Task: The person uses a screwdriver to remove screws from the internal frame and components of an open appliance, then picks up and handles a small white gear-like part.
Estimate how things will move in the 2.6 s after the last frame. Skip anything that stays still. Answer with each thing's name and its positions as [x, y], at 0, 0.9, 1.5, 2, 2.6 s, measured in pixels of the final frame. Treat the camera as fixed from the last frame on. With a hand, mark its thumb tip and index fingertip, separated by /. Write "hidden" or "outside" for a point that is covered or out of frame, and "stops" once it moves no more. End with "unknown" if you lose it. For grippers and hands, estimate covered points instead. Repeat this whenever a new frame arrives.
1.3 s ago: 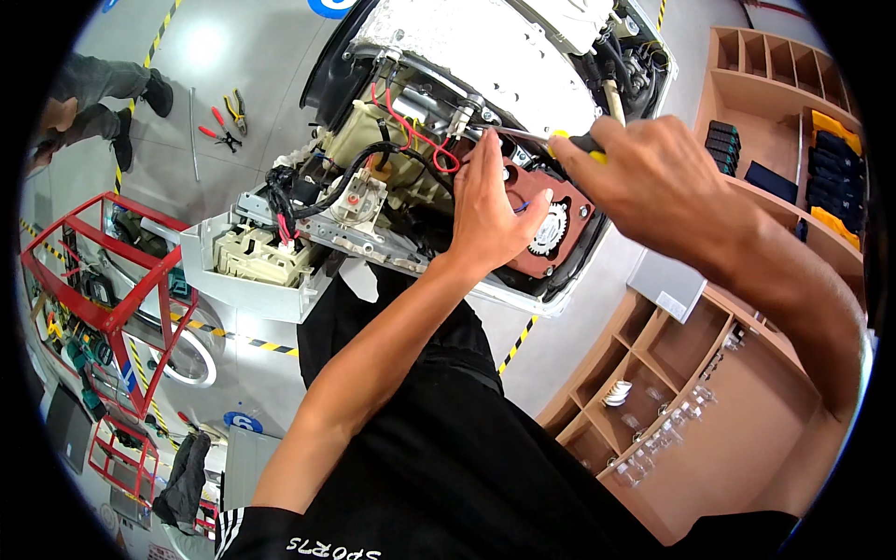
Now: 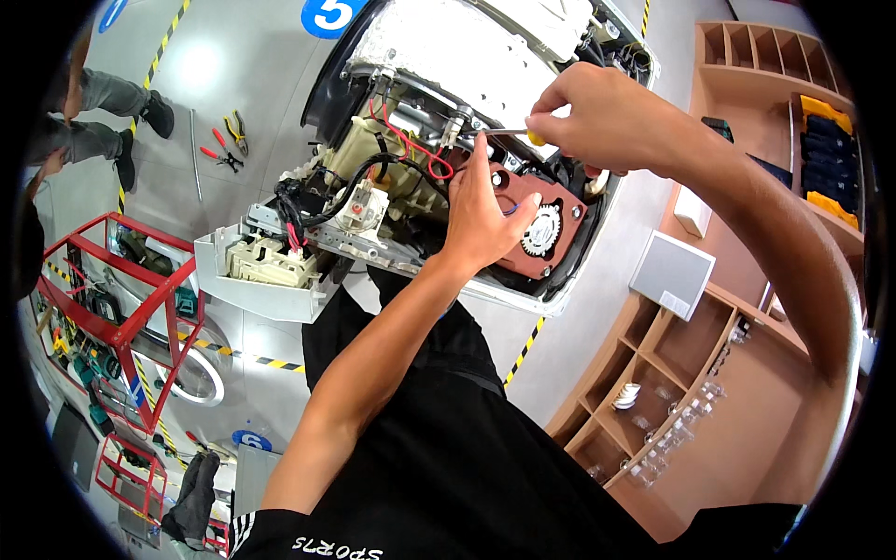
yellow and black screwdriver: [536, 133] [549, 125] [534, 149] [611, 159] [609, 260]
left hand: [534, 203]/[477, 136] [533, 204]/[477, 135] [521, 195]/[479, 135] [457, 173]/[460, 157] [439, 128]/[436, 122]
right hand: [555, 146]/[549, 121] [562, 116]/[566, 123] [569, 162]/[557, 155] [658, 161]/[635, 151] [644, 283]/[627, 270]

